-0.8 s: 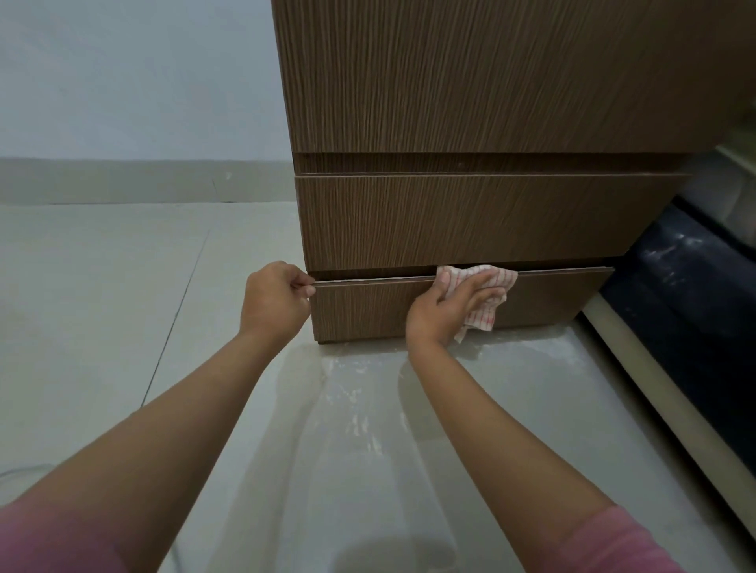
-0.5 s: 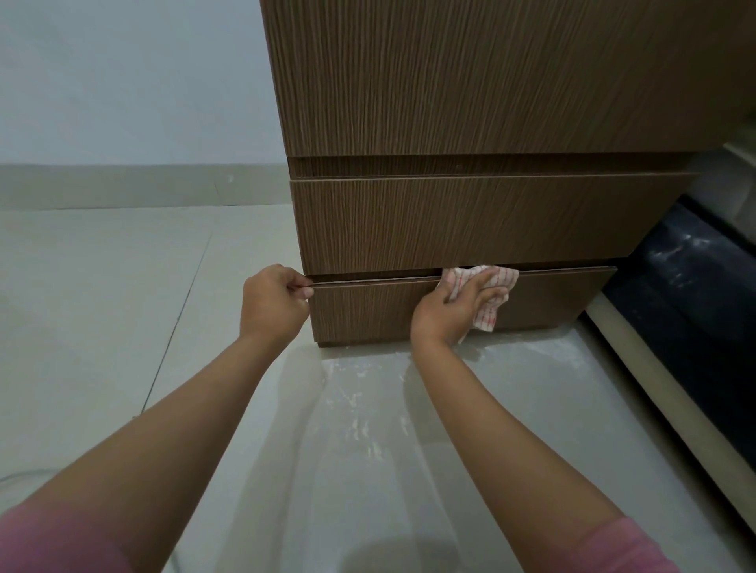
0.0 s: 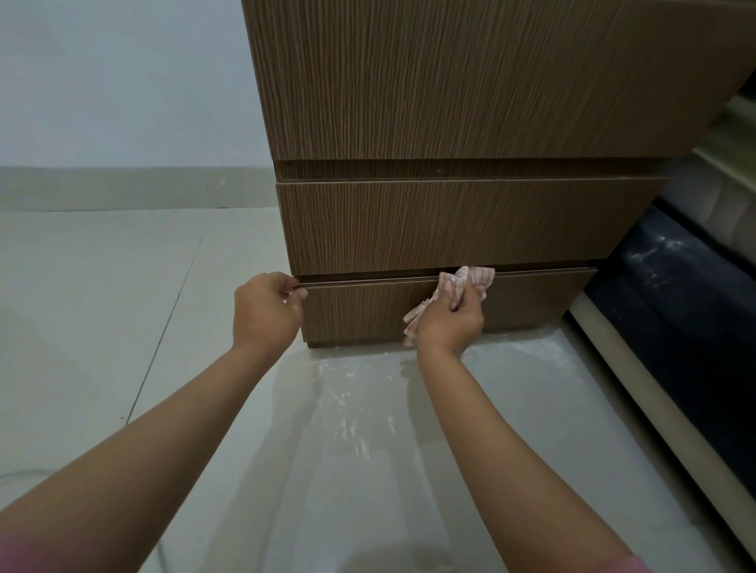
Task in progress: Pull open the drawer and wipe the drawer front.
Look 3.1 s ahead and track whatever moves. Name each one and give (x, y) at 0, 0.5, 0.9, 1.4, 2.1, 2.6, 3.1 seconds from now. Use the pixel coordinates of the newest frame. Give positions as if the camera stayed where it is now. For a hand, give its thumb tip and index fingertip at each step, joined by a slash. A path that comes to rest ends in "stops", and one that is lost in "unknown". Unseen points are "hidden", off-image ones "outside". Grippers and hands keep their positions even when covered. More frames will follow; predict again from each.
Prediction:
pink and white patterned cloth: (454, 295) (392, 322) (369, 332) (372, 290) hidden outside outside
left hand: (298, 286)/(295, 282) (349, 285)/(354, 269) (355, 291)/(361, 289) (375, 244)/(377, 241) unknown
right hand: (449, 284)/(462, 277) (390, 304)/(390, 293) (385, 312)/(378, 299) (412, 271)/(404, 264) unknown

